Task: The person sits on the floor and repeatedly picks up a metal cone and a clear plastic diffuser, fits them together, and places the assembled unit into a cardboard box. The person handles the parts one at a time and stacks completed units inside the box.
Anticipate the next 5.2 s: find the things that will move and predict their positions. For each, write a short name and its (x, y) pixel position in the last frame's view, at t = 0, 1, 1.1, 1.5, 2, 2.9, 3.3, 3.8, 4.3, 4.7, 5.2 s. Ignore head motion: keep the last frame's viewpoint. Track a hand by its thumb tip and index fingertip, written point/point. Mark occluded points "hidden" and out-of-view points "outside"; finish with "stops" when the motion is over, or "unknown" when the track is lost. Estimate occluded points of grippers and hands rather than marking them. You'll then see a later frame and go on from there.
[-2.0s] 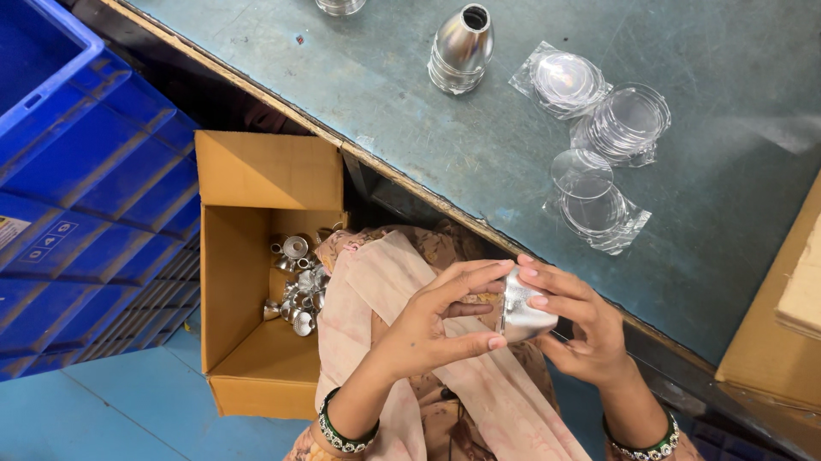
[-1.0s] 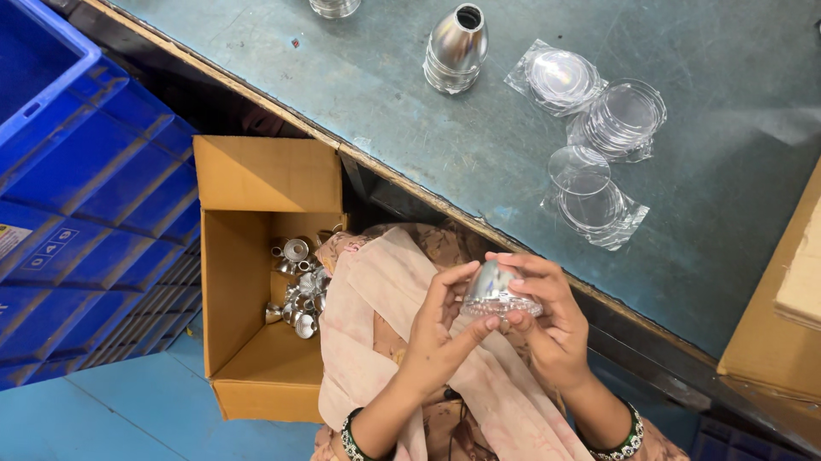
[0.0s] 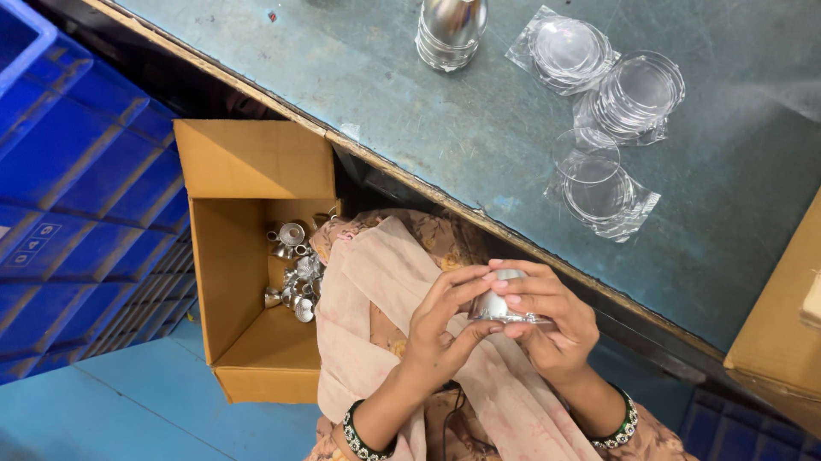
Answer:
silver metal cone: (505, 297) (489, 297) (468, 293) (462, 305) (311, 293) hidden hidden hidden hidden hidden hidden
silver metal cone: (453, 15) (453, 15) (453, 15) (453, 15) (453, 15) (453, 15) outside (704, 173) (678, 203) (692, 192) (623, 228)
clear plastic diffuser disc: (508, 318) (492, 311) (473, 311) (467, 323) hidden hidden hidden hidden hidden hidden hidden
clear plastic diffuser disc: (586, 155) (586, 155) (586, 155) (586, 155) hidden hidden hidden hidden hidden (617, 141) (532, 214)
left hand: (497, 323)/(490, 278) (489, 320)/(465, 276) (485, 319)/(468, 284) (480, 330)/(477, 299) (305, 293)/(292, 296) (318, 308)/(305, 305) (309, 308)/(300, 302) (450, 211)/(441, 186) (591, 171)/(600, 116) (601, 171)/(626, 107) (498, 212)/(499, 201)
right hand: (506, 330)/(511, 298) (525, 305)/(510, 281) (520, 303)/(511, 285) (491, 326)/(488, 296) (439, 325)/(437, 282) (452, 57)/(471, 10) outside (764, 186)/(710, 171) (735, 221)/(702, 215) (749, 210)/(708, 200) (664, 263)/(627, 229)

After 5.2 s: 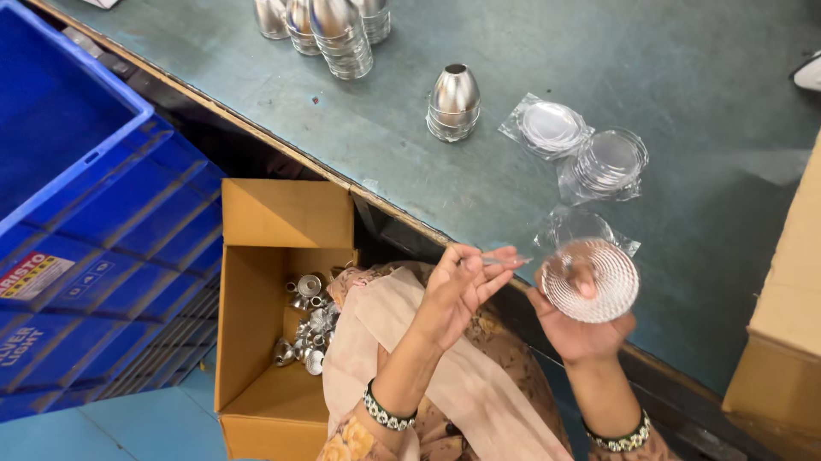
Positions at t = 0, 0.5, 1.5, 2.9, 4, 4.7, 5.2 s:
silver metal cone: (589, 280) (547, 271) (505, 303) (501, 308) (503, 320) (483, 321) (493, 328)
clear plastic diffuser disc: (503, 261) (476, 288) (473, 295) (468, 300) (483, 322) (464, 326) (465, 330)
left hand: (478, 260)/(481, 252) (485, 326)/(482, 258) (489, 349)/(483, 279) (483, 353)/(478, 286) (483, 343)/(469, 294) (485, 339)/(474, 306) (489, 340)/(483, 308)
right hand: (622, 312)/(593, 281) (586, 281)/(554, 276) (509, 330)/(517, 278) (502, 334)/(508, 283) (489, 334)/(494, 309) (517, 322)/(510, 309) (494, 342)/(500, 317)

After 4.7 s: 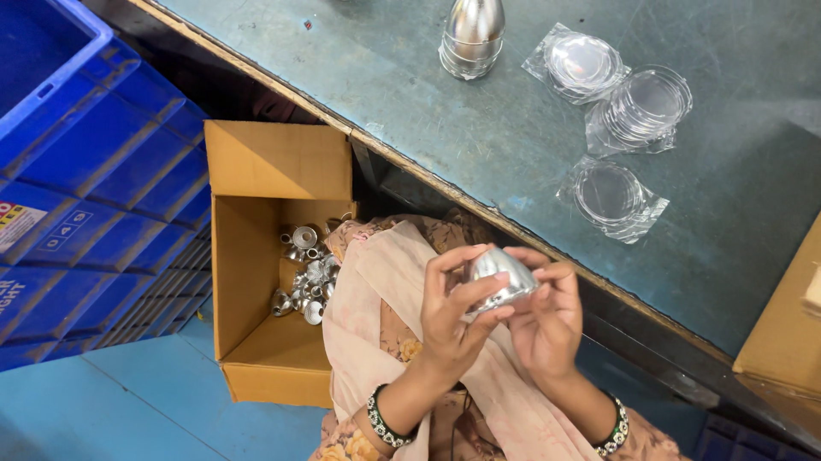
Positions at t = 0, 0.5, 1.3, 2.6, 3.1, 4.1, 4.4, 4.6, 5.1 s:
silver metal cone: (495, 282) (506, 289) (335, 328) hidden hidden hidden hidden hidden hidden
silver metal cone: (476, 19) (476, 19) (476, 19) (626, 43) (707, 215) (671, 208) (677, 203) (663, 204) (607, 219)
clear plastic diffuser disc: (608, 192) (608, 192) (608, 192) (608, 192) (620, 183) (593, 158) (599, 178) (595, 183) (566, 218)
left hand: (513, 310)/(502, 275) (517, 310)/(512, 276) (325, 331)/(307, 334) (337, 242)/(325, 230) (605, 214)/(653, 148) (615, 186)/(622, 117) (610, 183)/(615, 132) (594, 193)/(600, 135) (565, 253)/(563, 179)
right hand: (547, 290)/(537, 274) (522, 312)/(527, 284) (630, 250)/(630, 238) (626, 73)/(656, 52) (771, 227)/(720, 192) (721, 219)/(705, 200) (707, 225)/(728, 185) (680, 226)/(712, 181) (582, 259)/(633, 199)

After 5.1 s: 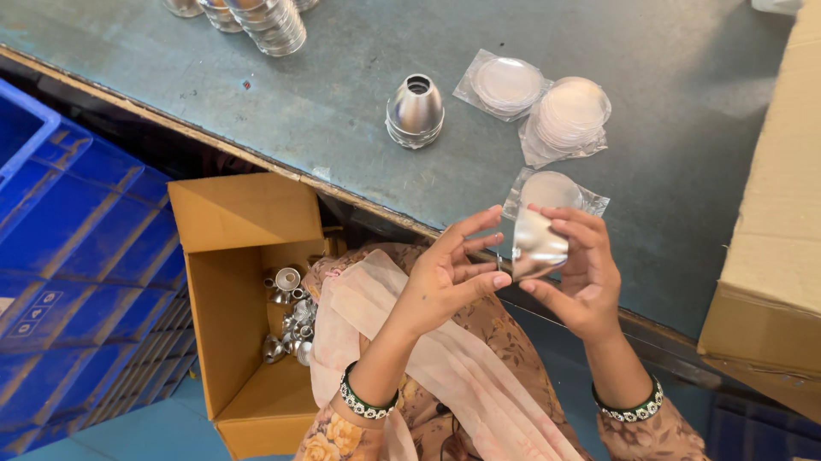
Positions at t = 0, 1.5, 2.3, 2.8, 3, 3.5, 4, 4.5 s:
silver metal cone: (539, 243) (488, 273) (474, 283) (476, 290) (475, 289) (297, 351) hidden hidden
silver metal cone: (416, 105) (416, 105) (416, 105) (416, 105) (416, 105) (416, 105) (416, 105) (448, 101)
short stack of silver metal cones: (414, 125) (414, 125) (414, 125) (414, 125) (414, 125) (414, 125) (414, 125) (425, 110)
clear plastic diffuser disc: (503, 246) (482, 276) (469, 294) (468, 305) (461, 306) hidden hidden hidden
left hand: (503, 281)/(494, 211) (495, 301)/(519, 269) (456, 299)/(453, 267) (465, 309)/(459, 284) (454, 311)/(447, 288) (289, 352)/(274, 362) (321, 345)/(294, 349) (314, 324)/(307, 320)
right hand: (520, 284)/(553, 225) (476, 286)/(488, 245) (491, 294)/(498, 267) (490, 312)/(499, 281) (479, 311)/(488, 281) (411, 334)/(408, 299) (416, 183)/(426, 164) (442, 123)/(466, 102)

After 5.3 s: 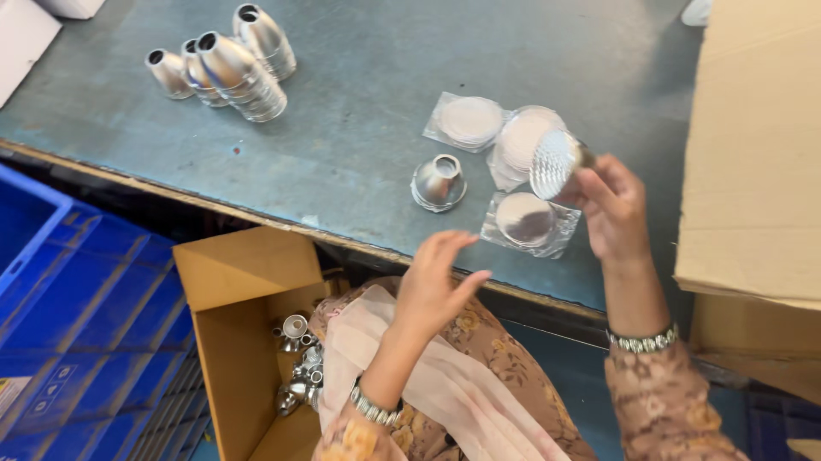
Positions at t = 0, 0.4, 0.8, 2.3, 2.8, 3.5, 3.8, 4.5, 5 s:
silver metal cone: (559, 164) (607, 228) (586, 231) (504, 290) (496, 296) (493, 300) (466, 290) (444, 303) (443, 304)
clear plastic diffuser disc: (525, 219) (534, 224) (529, 222) (483, 293) (475, 298) (473, 302) (447, 293) (428, 303) (426, 305)
left hand: (478, 277)/(467, 240) (533, 248)/(541, 197) (532, 241)/(532, 192) (483, 333)/(477, 268) (475, 339)/(469, 271) (475, 341)/(469, 275) (468, 326)/(445, 268) (446, 340)/(424, 287) (442, 340)/(421, 288)
right hand: (586, 174)/(582, 172) (643, 246)/(626, 237) (613, 243)/(604, 244) (510, 323)/(523, 300) (504, 330)/(517, 304) (499, 335)/(514, 310) (538, 355)/(548, 321) outside/(539, 417) outside/(523, 393)

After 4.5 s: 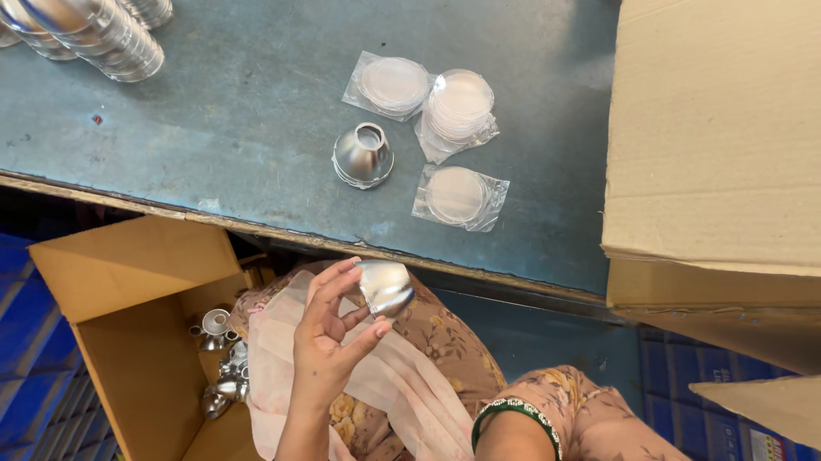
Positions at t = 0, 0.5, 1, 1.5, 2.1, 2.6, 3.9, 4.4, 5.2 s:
silver metal cone: (384, 287) (382, 288) (384, 288) (406, 302) (414, 300) (394, 319) (400, 336) (398, 306) (281, 406)
clear plastic diffuser disc: (366, 289) (363, 291) (369, 295) (406, 307) (417, 306) (401, 330) (401, 343) (399, 308) hidden
left hand: (388, 326)/(360, 272) (384, 327)/(357, 274) (398, 328)/(366, 275) (419, 325)/(381, 288) (415, 325)/(384, 284) (406, 329)/(392, 293) (395, 331)/(385, 311) (400, 344)/(372, 283) (298, 410)/(267, 409)
right hand: outside/(481, 401) (465, 454)/(464, 379) (421, 342)/(426, 270) (403, 301)/(399, 271) (426, 290)/(421, 268) (420, 314)/(416, 290) (426, 324)/(425, 308) (413, 295)/(413, 274) (364, 323)/(358, 311)

